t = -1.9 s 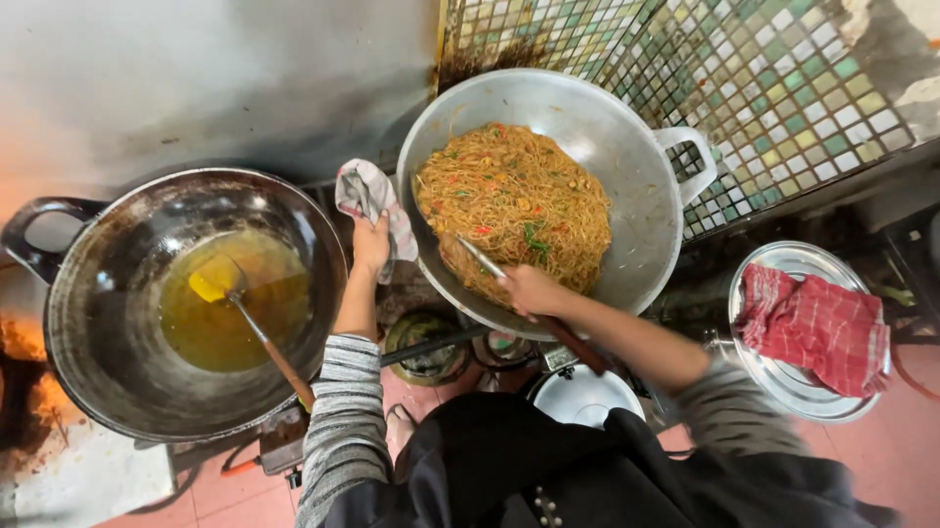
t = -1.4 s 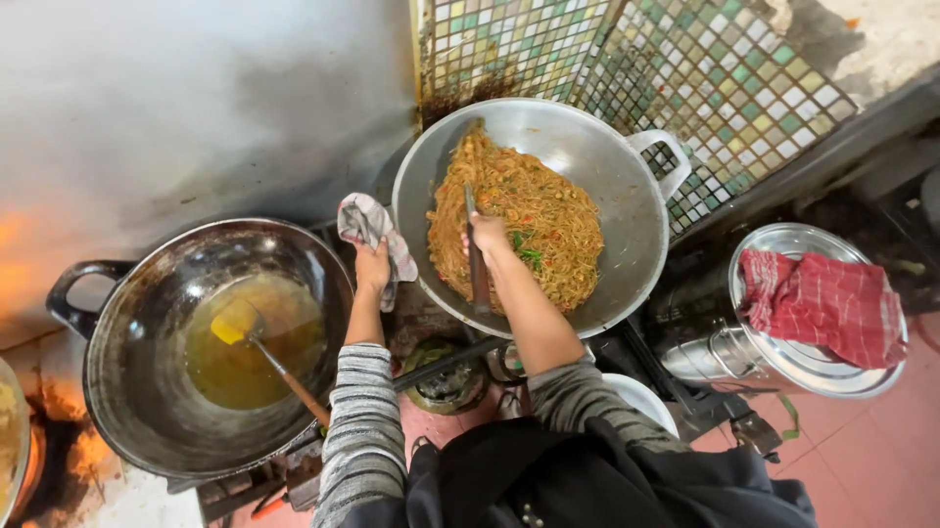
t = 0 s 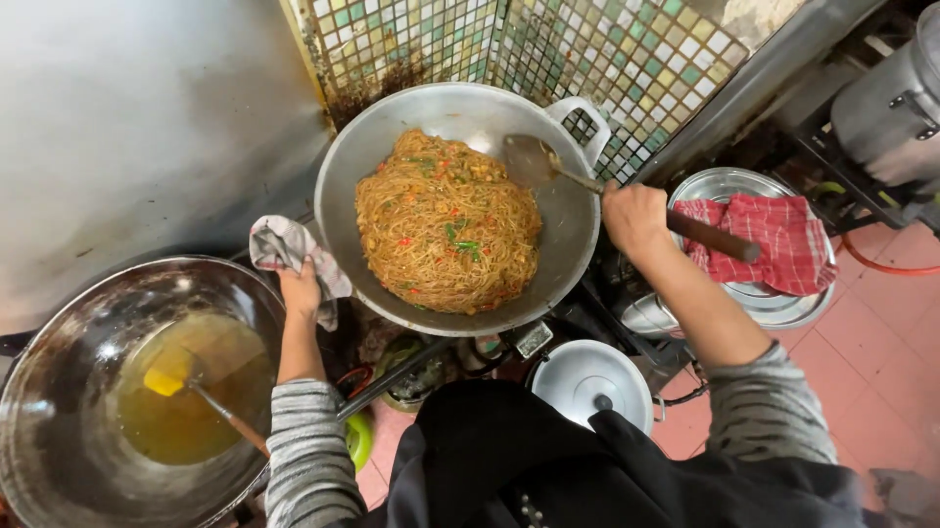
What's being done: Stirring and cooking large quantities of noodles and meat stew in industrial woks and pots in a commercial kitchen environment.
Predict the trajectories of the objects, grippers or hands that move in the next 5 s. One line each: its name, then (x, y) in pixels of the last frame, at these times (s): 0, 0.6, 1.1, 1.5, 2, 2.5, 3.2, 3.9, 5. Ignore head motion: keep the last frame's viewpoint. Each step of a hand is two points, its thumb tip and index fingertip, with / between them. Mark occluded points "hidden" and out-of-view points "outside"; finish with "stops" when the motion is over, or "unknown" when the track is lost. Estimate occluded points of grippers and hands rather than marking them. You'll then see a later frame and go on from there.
long metal spatula with dark wooden handle: (609, 194) (516, 197) (533, 193) (546, 207) (606, 174) (525, 219) (541, 248) (549, 243) (596, 191)
white-grey cloth with red stripes: (295, 258) (289, 260) (295, 257) (295, 256) (290, 266) (285, 276) (279, 272) (292, 255) (286, 265)
heap of fried noodles: (448, 223) (443, 221) (444, 218) (437, 228) (435, 227) (436, 225) (432, 229) (425, 228) (438, 225)
left hand: (309, 256)/(302, 251) (304, 260)/(304, 259) (308, 259)/(302, 264) (307, 256)/(296, 254) (302, 265)/(297, 262) (300, 276)/(305, 279) (293, 273)/(299, 279) (305, 258)/(308, 263) (299, 265)/(297, 258)
right hand: (616, 199)/(617, 194) (513, 199)/(519, 202) (544, 209)/(548, 200) (549, 224)/(548, 198) (602, 181)/(607, 176) (517, 219)/(532, 223) (542, 250)/(541, 250) (546, 254)/(548, 233) (590, 188)/(598, 187)

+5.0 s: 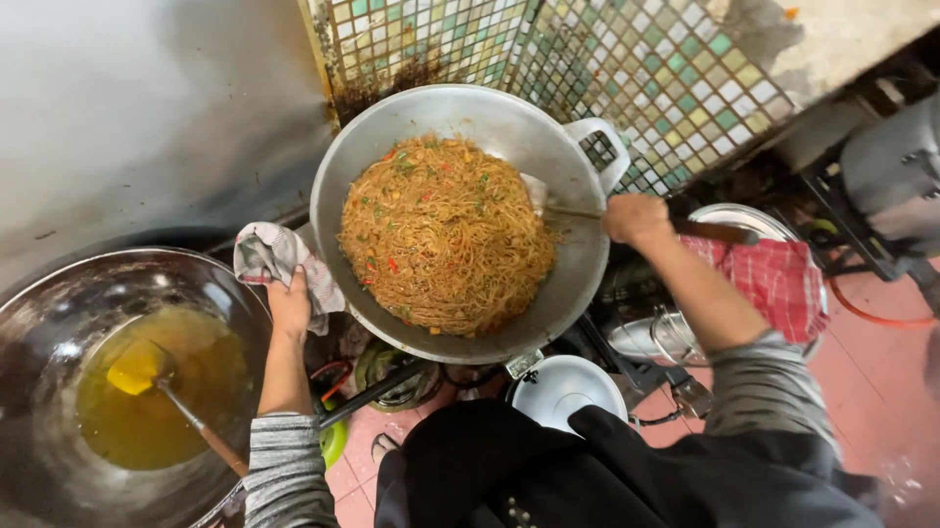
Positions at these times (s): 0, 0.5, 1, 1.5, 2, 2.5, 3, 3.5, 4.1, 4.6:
long metal spatula with dark wooden handle: (614, 219) (533, 214) (568, 239) (631, 192) (550, 258) (536, 261) (564, 291) (568, 299) (553, 294) (539, 314)
white-grey cloth with red stripes: (285, 265) (281, 268) (296, 257) (294, 262) (289, 268) (277, 268) (277, 279) (277, 270) (250, 322) (265, 368)
left hand: (299, 267)/(297, 258) (296, 269)/(298, 267) (309, 261)/(310, 259) (308, 263)/(309, 263) (303, 272)/(309, 269) (293, 270)/(298, 270) (295, 282)/(300, 287) (294, 272)/(299, 277) (265, 325)/(269, 316) (284, 381)/(302, 393)
right hand: (608, 215)/(615, 214) (534, 224)/(539, 222) (577, 254)/(583, 237) (612, 197)/(620, 187) (543, 267)/(561, 271) (521, 262)/(525, 270) (563, 300)/(561, 303) (574, 312)/(571, 306) (563, 310)/(566, 284) (561, 330)/(555, 301)

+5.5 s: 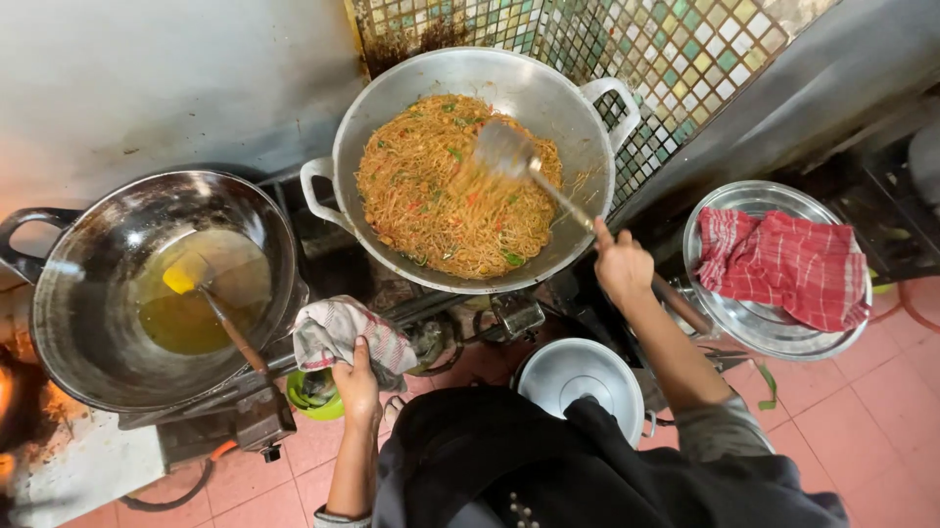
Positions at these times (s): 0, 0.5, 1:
long metal spatula with dark wooden handle: (587, 223) (574, 200) (551, 217)
white-grey cloth with red stripes: (351, 337) (351, 330) (318, 287)
left hand: (360, 338)/(377, 344) (361, 331)/(378, 335) (317, 287)/(325, 273)
right hand: (599, 245)/(598, 220) (587, 226)/(592, 204) (481, 253)/(493, 226)

